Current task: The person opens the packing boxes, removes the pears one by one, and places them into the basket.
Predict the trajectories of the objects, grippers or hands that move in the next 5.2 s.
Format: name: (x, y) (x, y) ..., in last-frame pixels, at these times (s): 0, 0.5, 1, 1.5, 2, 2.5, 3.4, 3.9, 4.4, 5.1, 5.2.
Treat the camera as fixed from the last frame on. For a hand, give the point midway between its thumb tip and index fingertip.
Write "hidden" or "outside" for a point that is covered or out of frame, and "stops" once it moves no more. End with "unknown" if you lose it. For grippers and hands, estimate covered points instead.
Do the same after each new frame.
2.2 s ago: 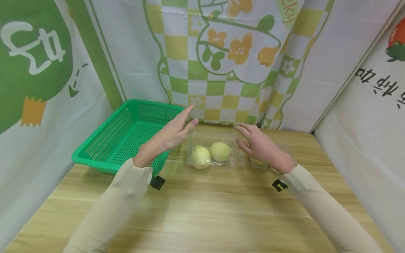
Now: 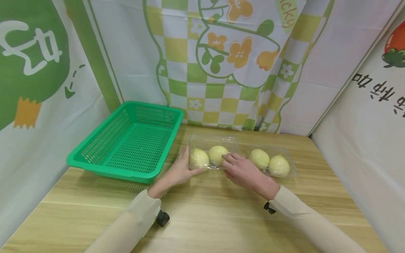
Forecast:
left hand: (190, 155) (189, 156) (189, 157) (188, 156) (185, 157) (184, 157) (181, 157) (181, 157) stops
right hand: (219, 167) (220, 168) (219, 171) (218, 170) (218, 167) (218, 163) (222, 150) (221, 138) (223, 124) (224, 114) (224, 113)

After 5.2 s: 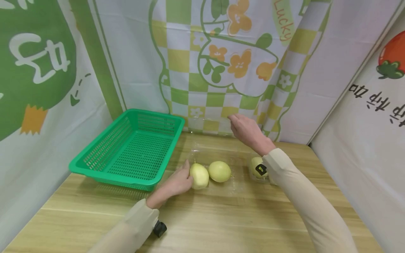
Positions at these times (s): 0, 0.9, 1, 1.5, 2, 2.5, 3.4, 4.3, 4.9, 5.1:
clear plastic clamshell box: (216, 162) (216, 167) (216, 169) stops
left hand: (185, 166) (185, 170) (185, 169) (186, 161) (189, 151) (181, 138) (143, 126) (109, 126) (104, 128) (103, 128)
right hand: (225, 121) (223, 126) (223, 126) (220, 131) (207, 146) (191, 163) (184, 173) (183, 173) (184, 175) (183, 177)

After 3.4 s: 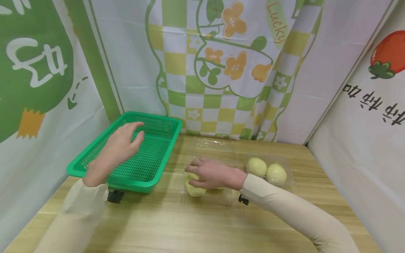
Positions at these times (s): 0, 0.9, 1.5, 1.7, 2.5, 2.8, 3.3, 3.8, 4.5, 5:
yellow pear: (195, 183) (195, 183) (195, 183) (195, 183) (196, 183) (195, 183) (195, 183) (196, 168) (178, 151) (167, 141)
left hand: (140, 128) (106, 129) (101, 130) (101, 131) (102, 137) stops
right hand: (182, 174) (180, 175) (182, 176) (181, 178) (183, 182) (183, 182) (183, 182) (182, 165) (166, 149) (153, 137)

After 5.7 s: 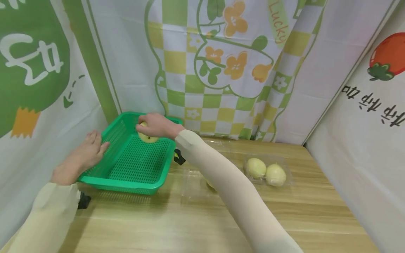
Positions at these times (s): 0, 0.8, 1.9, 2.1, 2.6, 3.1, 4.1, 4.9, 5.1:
yellow pear: (148, 132) (137, 136) (133, 151) stops
right hand: (136, 128) (125, 130) (121, 143) (124, 140) (134, 122) (146, 118) (182, 146) (196, 171) (197, 173)

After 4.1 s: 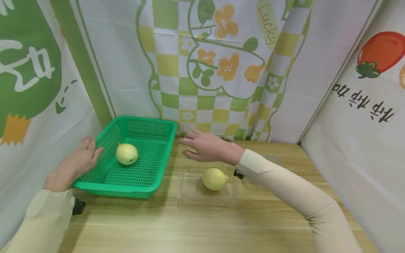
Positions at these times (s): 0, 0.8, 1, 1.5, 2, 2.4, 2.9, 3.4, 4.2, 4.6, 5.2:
yellow pear: (215, 179) (215, 179) (215, 179) (214, 180) (213, 180) (213, 179) (210, 169) (198, 153) (176, 141) (163, 138) (157, 138)
right hand: (176, 148) (192, 172) (192, 174) (196, 180) (196, 181) (196, 179) (193, 168) (182, 153) (162, 139) (150, 136) (144, 136)

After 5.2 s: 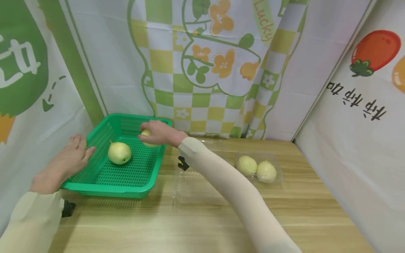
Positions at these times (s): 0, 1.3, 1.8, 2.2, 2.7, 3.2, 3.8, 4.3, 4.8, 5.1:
yellow pear: (150, 137) (141, 150) (141, 153) (144, 152) (144, 152) (144, 152) (144, 152) (144, 152) (144, 152) hidden
right hand: (137, 135) (127, 149) (128, 146) (131, 140) (137, 132) (155, 124) (182, 124) (217, 126) (242, 132) (252, 136)

